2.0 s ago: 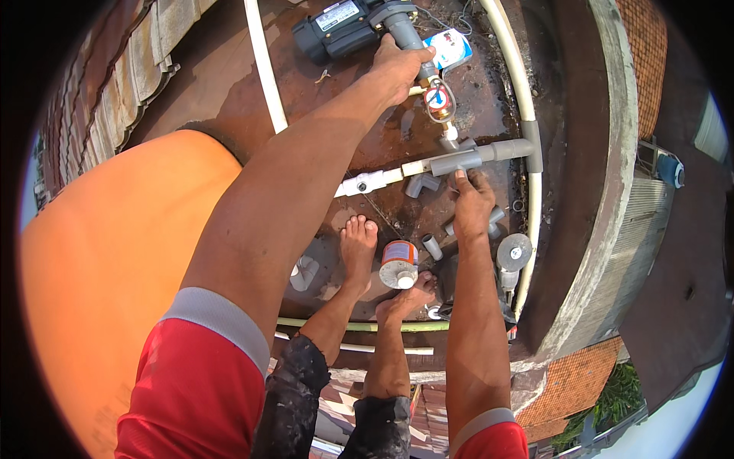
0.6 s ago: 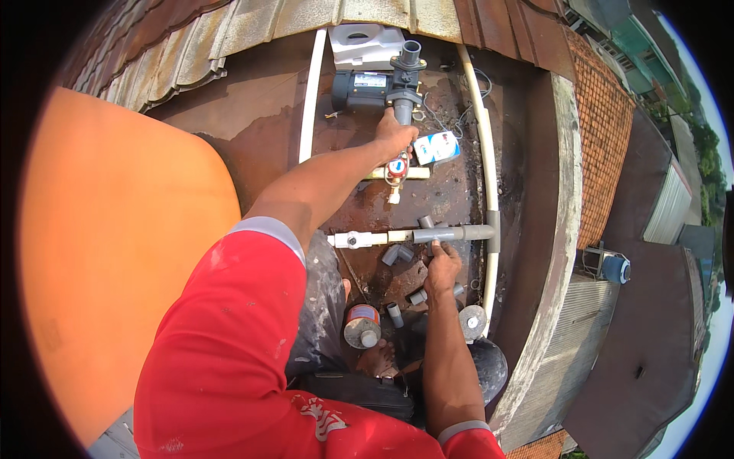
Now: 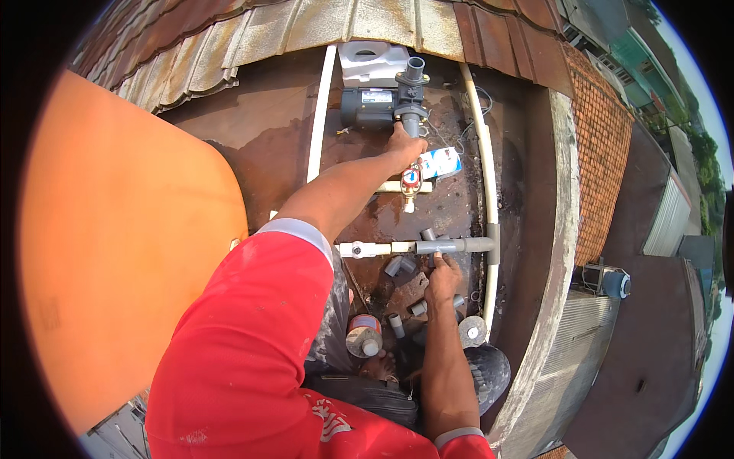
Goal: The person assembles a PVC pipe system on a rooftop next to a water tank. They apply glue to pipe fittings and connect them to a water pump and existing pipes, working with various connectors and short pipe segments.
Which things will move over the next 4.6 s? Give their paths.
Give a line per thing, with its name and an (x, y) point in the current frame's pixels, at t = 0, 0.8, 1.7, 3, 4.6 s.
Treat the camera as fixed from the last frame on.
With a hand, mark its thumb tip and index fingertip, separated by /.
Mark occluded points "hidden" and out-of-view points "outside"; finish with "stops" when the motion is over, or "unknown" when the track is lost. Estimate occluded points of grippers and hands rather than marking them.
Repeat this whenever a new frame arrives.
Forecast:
short grey PVC coupling: (420, 308) (420, 308) (420, 308) (421, 311) (435, 289)
left hand: (418, 146)/(402, 128) (406, 228)/(406, 225) (424, 255)/(419, 238) (429, 252)/(425, 237) (424, 254)/(425, 239)
right hand: (436, 250)/(435, 248) (444, 248)/(442, 247) (442, 247)/(439, 246) (428, 296)/(438, 296) (443, 270)/(440, 263)

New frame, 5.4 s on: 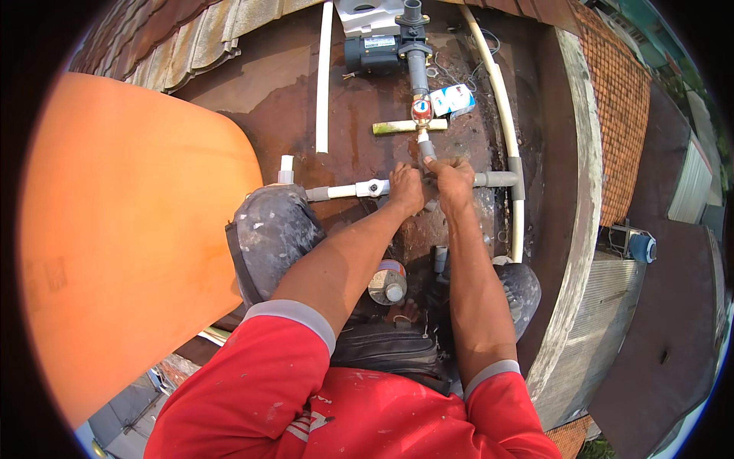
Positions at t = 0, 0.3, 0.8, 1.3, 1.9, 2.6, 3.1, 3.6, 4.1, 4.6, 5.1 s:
grey PVC tee fitting: hidden hidden (451, 205) (443, 201) (444, 201) (447, 202) (436, 203) (434, 203) (427, 201) (426, 199) (442, 203)
short grey PVC coupling: (427, 150) (431, 148) (428, 149) (425, 149) (424, 147) (447, 135) (428, 122) (429, 129) (427, 128) (429, 124) (482, 146)
left hand: (429, 186)/(422, 176) (433, 187)/(425, 176) (443, 211)/(434, 193) (434, 206)/(425, 190) stops
right hand: (426, 158)/(439, 162) (432, 158)/(442, 157) (426, 155)/(427, 149) (424, 155)/(425, 151) (426, 154)/(426, 149) (429, 138)/(443, 142) (417, 125)/(437, 127) (418, 133)/(436, 136) (417, 132)/(432, 137) (416, 129)/(431, 135) (475, 132)/(472, 142)

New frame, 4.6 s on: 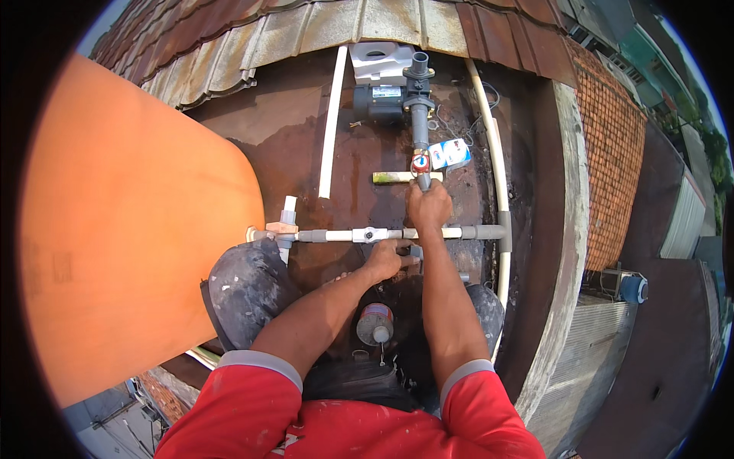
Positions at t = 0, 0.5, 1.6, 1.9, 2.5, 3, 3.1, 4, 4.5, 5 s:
grey PVC tee fitting: (415, 252) (430, 257) (425, 269) stops
short grey PVC coupling: (423, 181) (472, 204) hidden hidden hidden hidden hidden (438, 263) stops
left hand: (416, 263)/(412, 247) (418, 260)/(414, 247) (413, 268)/(409, 255) (411, 270)/(409, 257) (414, 271)/(414, 258) (418, 269)/(414, 259) (417, 268)/(414, 259) (337, 154)/(335, 159) (337, 155)/(337, 160) (334, 152)/(331, 157)
right hand: (411, 184)/(425, 190) (466, 191)/(463, 199) (442, 267)/(446, 258) (442, 271)/(447, 261) (445, 260)/(450, 253) (446, 252)/(450, 248) (445, 252)/(449, 248) (453, 173)/(448, 178) (465, 201)/(464, 201) (436, 242)/(438, 227)

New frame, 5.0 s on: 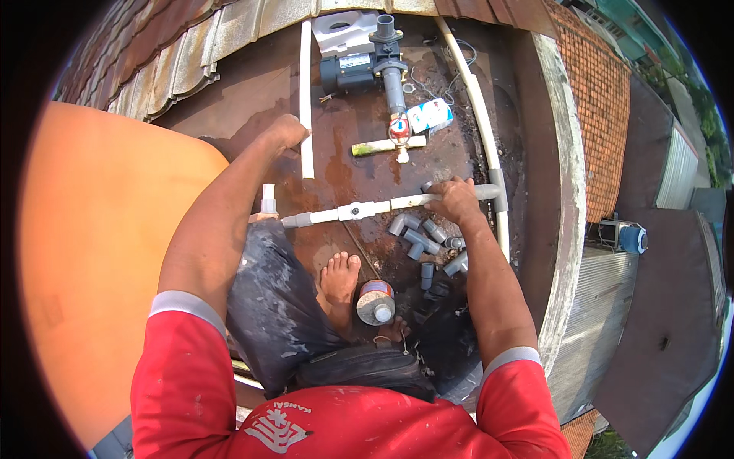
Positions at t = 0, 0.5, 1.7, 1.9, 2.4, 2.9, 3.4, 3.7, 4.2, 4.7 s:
water pump with grey pipe and valve: (370, 70) (370, 70) (366, 77) (364, 94) (375, 95) (382, 64) (234, 83) (244, 129) (255, 134) (267, 131)
left hand: (308, 130)/(306, 136) (312, 128)/(308, 135) (307, 133)/(307, 138) (307, 118)/(297, 112) (395, 64)/(384, 50) (389, 31)/(378, 15) (216, 47)/(211, 47) (227, 100)/(225, 99) (237, 101)/(236, 104) (254, 97)/(249, 98)
right hand: (428, 208)/(428, 192) (431, 206)/(430, 192) (390, 128)/(396, 109) (400, 138)/(404, 127) (386, 119)/(404, 120) (396, 98)/(414, 95) (269, 93)/(281, 81) (277, 133)/(281, 122) (275, 137)/(292, 126) (306, 126)/(314, 122)

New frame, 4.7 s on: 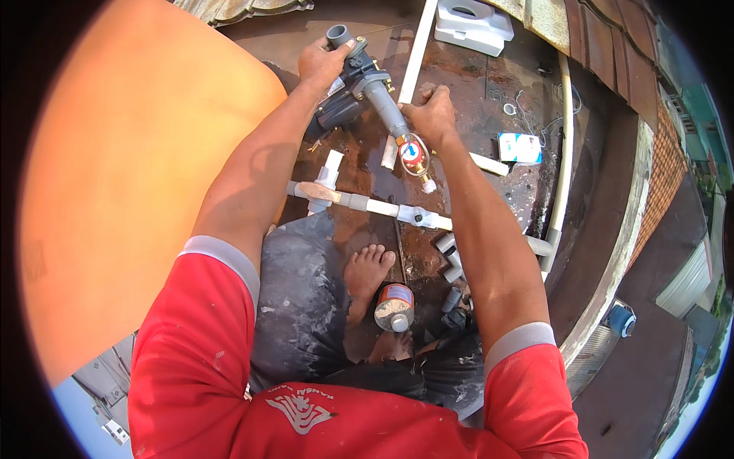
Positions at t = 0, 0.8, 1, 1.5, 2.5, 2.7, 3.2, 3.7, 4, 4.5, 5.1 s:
water pump with grey pipe and valve: (353, 90) (362, 99) (358, 98) (367, 97) (370, 96) (361, 92) (359, 91) stops
left hand: (353, 46)/(345, 44) (360, 55)/(349, 47) (361, 57)/(349, 44) (366, 56)/(346, 47) (360, 54)/(349, 43) (354, 53)/(339, 44) (343, 62)/(325, 46) (397, 10)/outside (316, 19)/(299, 21) (353, 103)/(342, 116) (355, 103)/(324, 116)
right hand: (401, 104)/(409, 103) (398, 106)/(397, 109) (404, 122)/(411, 115) (454, 141)/(458, 132) (487, 158)/(484, 154) (487, 139)/(482, 138) (532, 196)/(530, 197) (482, 266)/(489, 258) (477, 264)/(480, 259) (477, 273)/(484, 263) (471, 269)/(484, 265)

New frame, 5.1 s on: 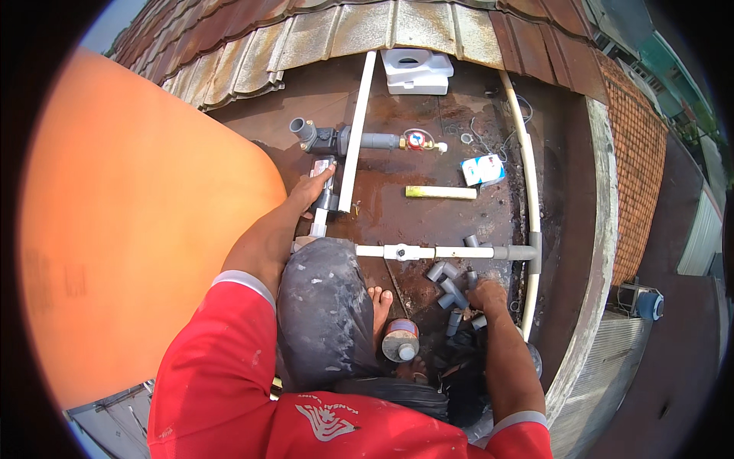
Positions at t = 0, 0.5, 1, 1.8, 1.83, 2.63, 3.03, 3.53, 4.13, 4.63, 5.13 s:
water pump with grey pipe and valve: (329, 153) (344, 143) (343, 143) (353, 141) stops
short grey PVC coupling: (471, 279) (471, 279) (471, 279) (472, 285) (474, 285) (498, 246) (491, 255) (501, 277) (482, 278) stops
left hand: (333, 166)/(311, 182) (355, 151)/(337, 168) (355, 169)/(343, 157) (332, 165)/(319, 152) (335, 163)/(322, 148) (470, 245)/(464, 244) (467, 240)/(467, 240) (474, 246)/(475, 242) (479, 251)/(477, 245) (470, 246)/(470, 240) (420, 369)/(417, 360)
right hand: (468, 291)/(480, 285) (472, 295)/(485, 290) (470, 295)/(484, 291) (471, 292)/(480, 286) (471, 292)/(480, 287) (490, 248)/(492, 244) (484, 259)/(488, 253) (490, 288)/(497, 271) (479, 285)/(487, 276) (489, 286)/(492, 286) (427, 348)/(427, 350)

